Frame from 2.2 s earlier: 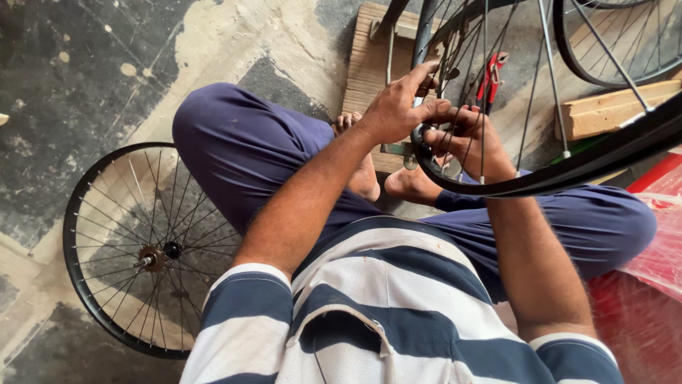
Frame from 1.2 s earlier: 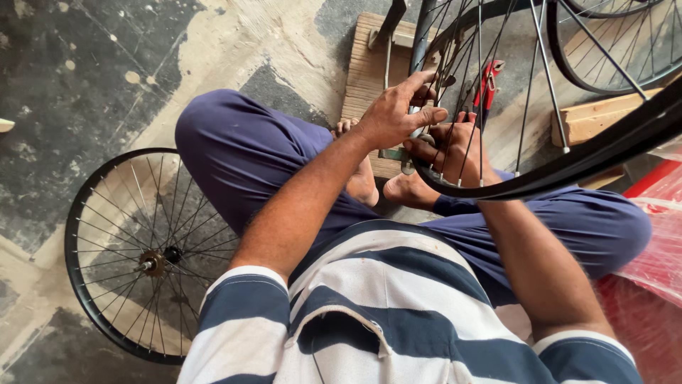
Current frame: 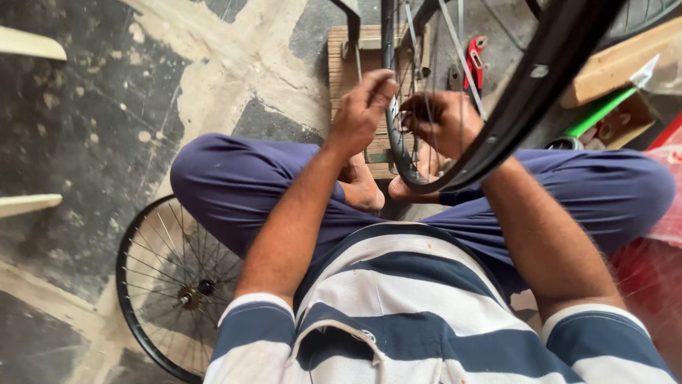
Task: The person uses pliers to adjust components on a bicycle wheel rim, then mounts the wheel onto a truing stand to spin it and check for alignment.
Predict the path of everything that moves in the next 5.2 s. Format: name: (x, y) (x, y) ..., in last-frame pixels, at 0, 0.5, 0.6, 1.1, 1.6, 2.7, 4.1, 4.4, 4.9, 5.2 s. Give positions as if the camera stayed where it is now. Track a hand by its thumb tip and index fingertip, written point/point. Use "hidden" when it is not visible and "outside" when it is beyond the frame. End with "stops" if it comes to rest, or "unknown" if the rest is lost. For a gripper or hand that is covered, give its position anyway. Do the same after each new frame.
black spoked bicycle wheel: (469, 75) (454, 79) (462, 81) (477, 75) (478, 60) (485, 11) (464, 75) (467, 78) (470, 76) (475, 76)
small round metal spoke wrench: (406, 121) (404, 128) (412, 124) (406, 137) (412, 126) (428, 164) (443, 109) (440, 109) (424, 134) (430, 144)
left hand: (392, 86)/(392, 75) (403, 106)/(401, 100) (391, 92)/(382, 91) (403, 105)/(403, 98) (419, 131)/(409, 121) (416, 168)/(442, 147) (395, 182)/(393, 158) (393, 178)/(393, 158) stops
right hand: (413, 121)/(407, 108) (406, 128)/(400, 117) (415, 121)/(413, 109) (408, 135)/(407, 122) (422, 150)/(427, 133) (446, 196)/(443, 183) (433, 121)/(446, 96) (433, 122)/(444, 97) (427, 129)/(420, 127) (424, 117)/(417, 135)

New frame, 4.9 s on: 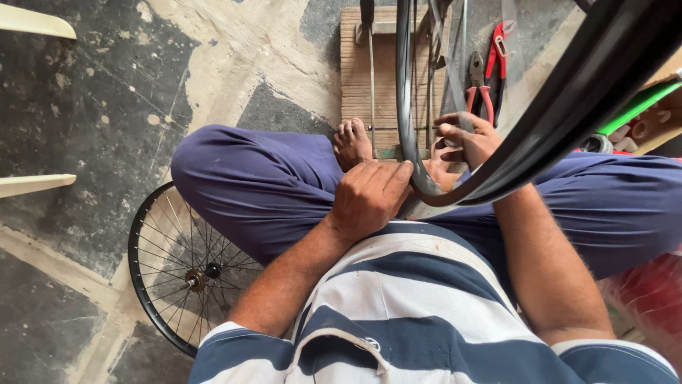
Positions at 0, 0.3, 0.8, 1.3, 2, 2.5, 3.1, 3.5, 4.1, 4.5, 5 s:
black spoked bicycle wheel: (501, 80) (507, 81) (502, 83) (506, 66) (509, 57) (505, 55) (490, 59) (487, 61) (506, 48) (503, 54) (510, 59)
small round metal spoke wrench: (444, 132) (450, 144) (458, 126) (429, 124) (433, 121) (437, 129) (438, 135) (437, 139) (440, 137) (444, 135) (453, 125)
left hand: (412, 185)/(409, 163) (412, 183)/(410, 163) (419, 202)/(415, 179) (431, 92)/(429, 80) (442, 127)/(428, 113) (439, 111)/(430, 105) (440, 122)/(444, 123) (430, 143)/(451, 133) (452, 127)/(439, 123) (453, 105)/(435, 70) (449, 101)/(429, 57)
right hand: (448, 128)/(441, 125) (446, 114)/(437, 134) (465, 117)/(465, 111) (437, 126)/(432, 114) (442, 157)/(448, 139) (433, 154)/(439, 146) (438, 166)/(436, 154) (453, 174)/(455, 165) (462, 160)/(457, 145) (452, 128)/(449, 111) (450, 128)/(448, 117)

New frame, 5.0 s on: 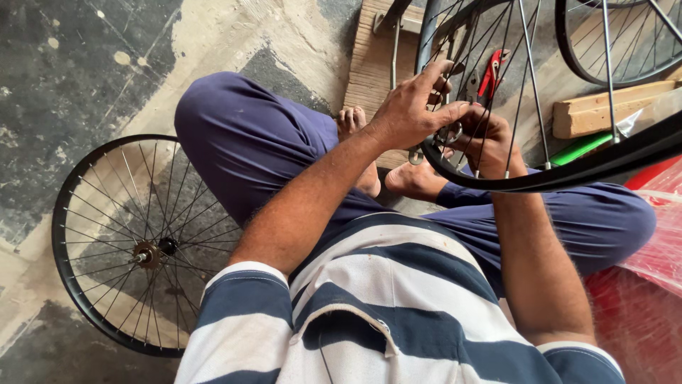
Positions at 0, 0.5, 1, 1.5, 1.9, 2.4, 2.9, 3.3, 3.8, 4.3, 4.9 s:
black spoked bicycle wheel: (527, 83) (526, 86) (523, 90) (526, 82) (526, 78) (529, 80) (531, 81) (534, 79) outside outside outside
small round metal spoke wrench: (452, 132) (445, 135) (444, 136) (455, 130) (439, 115) (439, 123) (441, 120) (436, 125) (449, 127) (454, 141) (443, 122)
left hand: (464, 108)/(451, 61) (465, 109)/(450, 64) (470, 105)/(455, 63) (443, 69)/(437, 47) (446, 83)/(448, 78) (447, 93)/(449, 89) (446, 92)/(450, 87) (446, 94)/(448, 89) (454, 133)/(446, 117) (457, 131)/(472, 127) (464, 100)/(442, 96)
right hand: (449, 135)/(448, 124) (442, 136)/(446, 117) (463, 117)/(445, 115) (463, 141)/(465, 124) (441, 118)/(439, 101) (448, 119)/(445, 109) (443, 126)/(440, 106) (443, 120)/(444, 112) (452, 166)/(456, 150) (471, 184)/(480, 175) (467, 151)/(469, 133)

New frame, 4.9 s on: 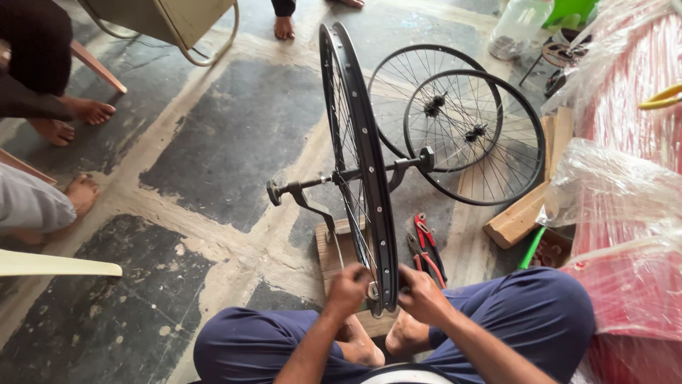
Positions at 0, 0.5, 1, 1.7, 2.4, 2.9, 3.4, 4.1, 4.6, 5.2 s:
black spoked bicycle wheel: (360, 171) (401, 210) (400, 238) (405, 233) (389, 248) (395, 249) (395, 250) (396, 250) (390, 249) (403, 246)
small round metal spoke wrench: (373, 289) (398, 268) (383, 290) (382, 291) (408, 283) (402, 293) (395, 299) (396, 304) (402, 287) (368, 283)
left hand: (372, 270)/(364, 275) (369, 265)/(368, 258) (371, 271)/(372, 264) (383, 291)/(371, 276) (371, 326)/(365, 310) (373, 331)/(365, 314) (372, 330)/(366, 314) (372, 328)/(365, 314) (376, 334)/(368, 315) (361, 269)/(361, 262)
right hand: (394, 297)/(388, 286) (411, 273)/(399, 260) (385, 290)/(380, 281) (388, 291)/(383, 285) (413, 283)/(410, 276) (403, 293)/(399, 292) (398, 300)/(393, 301) (394, 290)/(394, 307) (402, 287)/(396, 281) (374, 283)/(369, 275)

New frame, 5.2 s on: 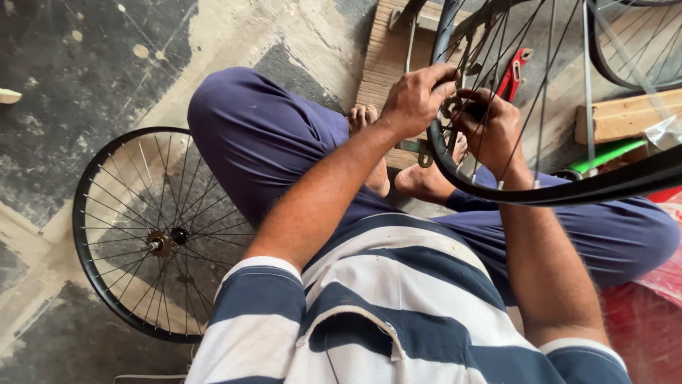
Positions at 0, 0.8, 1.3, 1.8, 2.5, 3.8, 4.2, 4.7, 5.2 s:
black spoked bicycle wheel: (538, 87) (541, 85) (547, 94) (574, 99) (557, 105) (544, 93) stops
small round metal spoke wrench: (450, 108) (451, 120) (444, 108) (475, 124) (486, 132) (457, 128) (454, 134) (463, 125) (455, 124)
left hand: (455, 84)/(456, 72) (456, 127)/(452, 113) (451, 108)/(452, 81) (485, 201)/(484, 179) (443, 181)/(450, 160) (492, 100)/(473, 44) (492, 101)/(474, 42) (465, 84)/(465, 78) (468, 96)/(467, 89)
right hand: (458, 114)/(457, 98) (457, 135)/(467, 118) (449, 128)/(446, 112) (484, 118)/(492, 108) (491, 123)/(496, 118) (462, 137)/(455, 124) (475, 117)/(463, 113) (466, 134)/(476, 119) (460, 127)/(459, 112)

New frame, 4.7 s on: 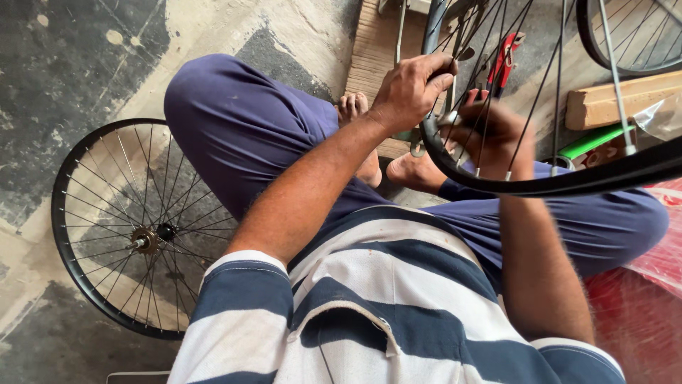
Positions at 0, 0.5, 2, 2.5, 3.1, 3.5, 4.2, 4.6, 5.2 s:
black spoked bicycle wheel: (535, 85) (536, 86) (632, 87) (552, 91) (550, 92) (552, 91) (543, 88) (539, 82) (538, 79)
small round metal spoke wrench: (450, 118) (441, 117) (471, 100) (484, 118) (482, 117) (481, 115) (451, 114) stops
left hand: (452, 76)/(453, 69) (455, 88)/(454, 81) (559, 222)/(548, 181) (434, 171)/(443, 150) (436, 167)/(442, 147) (437, 169)/(443, 147) (466, 71)/(458, 59) (458, 83)/(456, 73) (446, 100)/(442, 80)
right hand: (452, 128)/(463, 112) (447, 121)/(446, 104) (479, 97)/(486, 93) (489, 112)/(499, 110) (489, 112)/(495, 110) (488, 112)/(496, 110) (459, 114)/(457, 98) (447, 110)/(447, 101) (458, 125)/(452, 100)

